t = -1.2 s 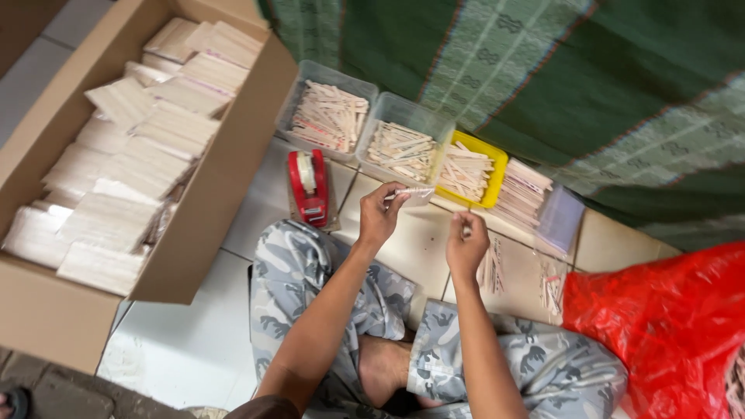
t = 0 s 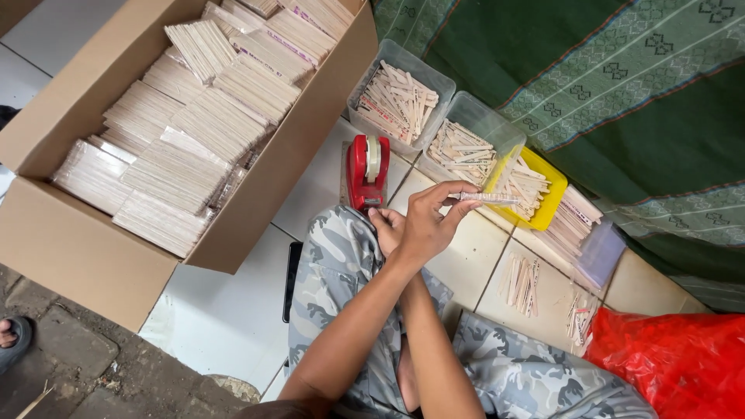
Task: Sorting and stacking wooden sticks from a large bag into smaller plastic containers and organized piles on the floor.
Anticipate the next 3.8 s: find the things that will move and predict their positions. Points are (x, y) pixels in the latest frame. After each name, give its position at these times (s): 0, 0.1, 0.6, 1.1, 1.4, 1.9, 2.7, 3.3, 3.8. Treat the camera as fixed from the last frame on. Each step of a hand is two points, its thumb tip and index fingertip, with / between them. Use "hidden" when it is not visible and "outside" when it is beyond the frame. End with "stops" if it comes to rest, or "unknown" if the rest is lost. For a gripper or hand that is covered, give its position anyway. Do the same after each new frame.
flat bundle of wooden sticks: (483, 198) (485, 200) (491, 237) (504, 268) (508, 270) (509, 270) (500, 269) (490, 273) (504, 275)
left hand: (477, 201)/(477, 190) (481, 203)/(481, 191) (485, 236)/(484, 228) (498, 271)/(501, 265) (502, 274)/(506, 268) (501, 273)/(506, 265) (493, 275)/(501, 265) (505, 267)/(502, 258) (486, 239)/(493, 236)
right hand: (371, 212)/(372, 215) (373, 207)/(373, 212) (483, 280)/(479, 280) (506, 275)/(502, 277) (509, 273)/(504, 281) (503, 273)/(502, 273) (498, 270)/(518, 273) (493, 278)/(494, 277) (511, 284)/(520, 283)

